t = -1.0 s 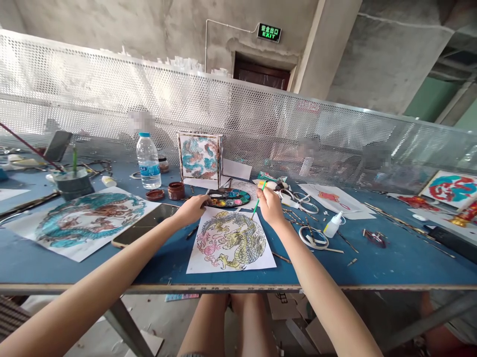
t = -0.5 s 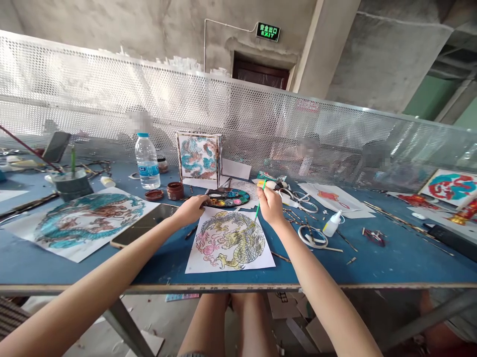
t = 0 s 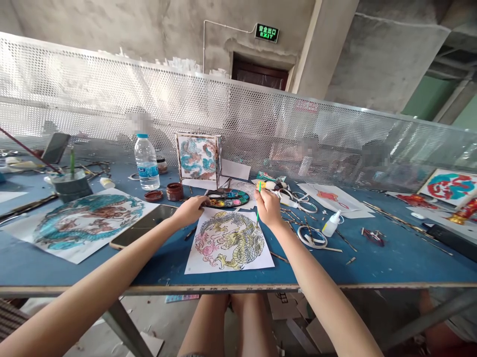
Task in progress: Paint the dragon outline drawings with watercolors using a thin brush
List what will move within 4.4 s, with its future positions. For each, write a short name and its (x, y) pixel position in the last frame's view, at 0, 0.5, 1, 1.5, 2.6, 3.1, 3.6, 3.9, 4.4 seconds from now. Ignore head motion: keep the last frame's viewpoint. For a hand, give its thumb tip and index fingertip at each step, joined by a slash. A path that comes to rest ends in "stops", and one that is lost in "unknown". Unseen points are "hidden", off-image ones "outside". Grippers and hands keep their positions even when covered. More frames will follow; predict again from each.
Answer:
thin green paintbrush: (259, 202) (258, 203) (259, 203) (249, 209) (248, 212) (249, 212) (249, 213) (253, 207) (248, 198)
right hand: (255, 192)/(256, 201) (256, 191)/(255, 200) (257, 191)/(257, 200) (256, 186)/(254, 198) (249, 191)/(250, 204) (251, 191)/(251, 203) (249, 192)/(249, 204) (255, 189)/(255, 200) (244, 197)/(238, 197)

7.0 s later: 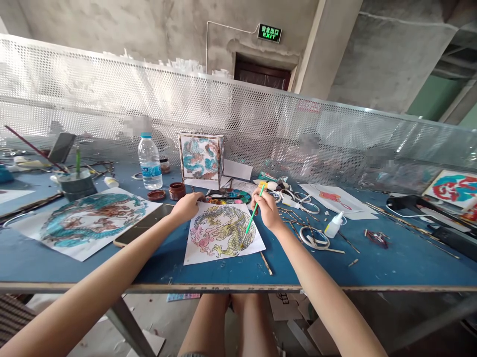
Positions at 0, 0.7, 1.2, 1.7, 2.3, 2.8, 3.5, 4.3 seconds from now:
thin green paintbrush: (253, 213) (262, 208) (257, 209) (256, 208) (257, 208) (256, 211) (256, 210) (254, 215)

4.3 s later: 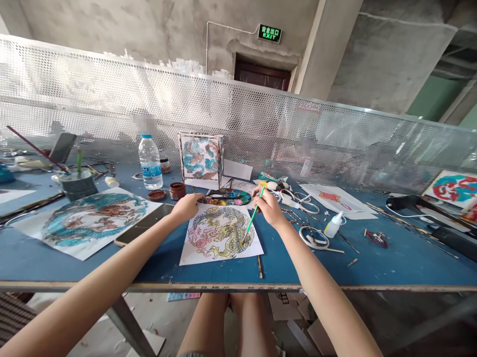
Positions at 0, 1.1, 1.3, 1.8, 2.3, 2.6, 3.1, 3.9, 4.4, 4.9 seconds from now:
thin green paintbrush: (253, 215) (254, 210) (251, 214) (250, 216) (255, 210) (260, 193) (251, 198) (230, 203) (147, 139) (39, 125)
pink and yellow dragon drawing sheet: (220, 232) (219, 233) (219, 233) (218, 233) (219, 233) (221, 234) (224, 238) (235, 251) stops
left hand: (193, 207)/(205, 203) (193, 207)/(205, 203) (193, 206)/(205, 203) (193, 207)/(205, 203) (193, 207)/(205, 203) (194, 208)/(205, 201) (199, 207)/(207, 201) (220, 204)/(224, 202) (168, 153)/(165, 151) (66, 147)/(63, 141)
right hand: (255, 198)/(254, 197) (252, 203)/(251, 203) (250, 206)/(249, 207) (252, 205)/(251, 207) (253, 204)/(251, 206) (258, 191)/(254, 193) (249, 198)/(244, 197) (241, 201)/(232, 201) (247, 195)/(245, 195) (248, 198)/(245, 200)

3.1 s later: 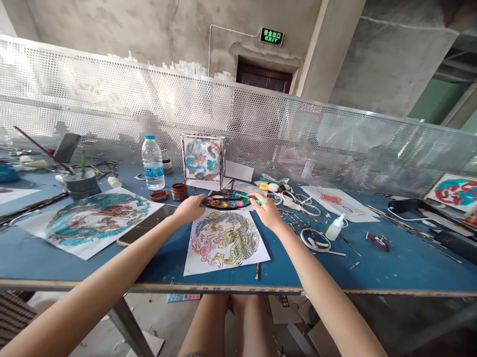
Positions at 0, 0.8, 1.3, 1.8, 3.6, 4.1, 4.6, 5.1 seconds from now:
thin green paintbrush: (253, 199) (232, 204) (151, 140) (45, 126) (68, 141) (81, 144) (97, 144) (249, 192)
pink and yellow dragon drawing sheet: (225, 239) (236, 250) stops
left hand: (201, 208)/(208, 201) (222, 205)/(225, 203) (171, 154)/(168, 152) (71, 147)/(68, 141) (76, 129)/(84, 133) (86, 134)/(91, 136) (110, 132)/(115, 136) (251, 191)/(261, 188)
right hand: (251, 200)/(246, 198) (243, 203)/(234, 202) (249, 197)/(247, 196) (249, 199)/(247, 201) (238, 215)/(236, 216) (238, 217)/(236, 216) (240, 212)/(237, 213) (239, 212)/(240, 205)

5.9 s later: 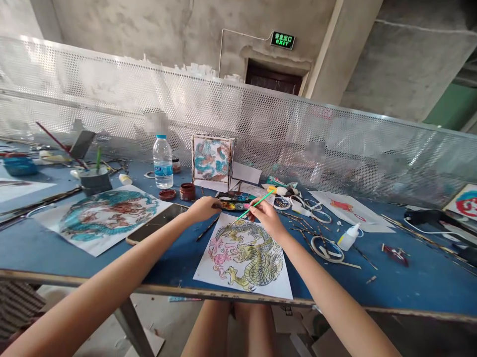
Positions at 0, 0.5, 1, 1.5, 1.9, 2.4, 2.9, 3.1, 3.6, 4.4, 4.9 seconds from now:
thin green paintbrush: (252, 207) (250, 209) (250, 209) (265, 203) (251, 209) (268, 203) (262, 205) (268, 204) (266, 203) (270, 201) (265, 207)
right hand: (250, 207)/(252, 208) (249, 207)/(251, 207) (248, 208)/(252, 209) (260, 204)/(263, 205) (248, 207)/(251, 209) (264, 204)/(267, 204) (257, 206)/(260, 206) (266, 204)/(269, 205) (263, 205)/(265, 205) (268, 199)/(267, 199) (260, 206)/(261, 214)

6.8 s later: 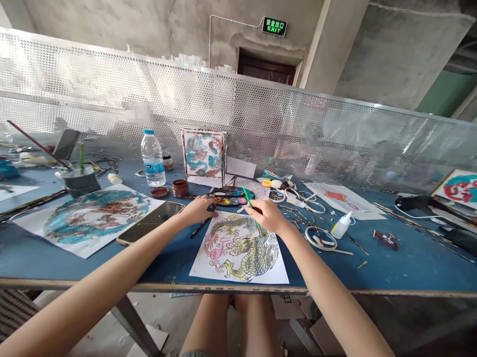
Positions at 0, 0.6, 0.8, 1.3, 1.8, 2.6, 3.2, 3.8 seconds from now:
thin green paintbrush: (250, 204) (250, 210) (252, 203) (249, 198) (255, 194) (253, 197) (255, 197) (248, 204)
left hand: (218, 214)/(215, 208) (218, 214)/(215, 209) (216, 211)/(215, 208) (229, 204)/(233, 204) (223, 197)/(221, 194) (218, 192)/(214, 189) (221, 201)/(219, 200) (217, 216)/(220, 209)
right hand: (247, 208)/(254, 218) (246, 203)/(248, 212) (247, 199)/(250, 207) (248, 196)/(247, 198) (257, 191)/(255, 193) (255, 197)/(250, 197) (258, 195)/(253, 197) (251, 199)/(249, 202)

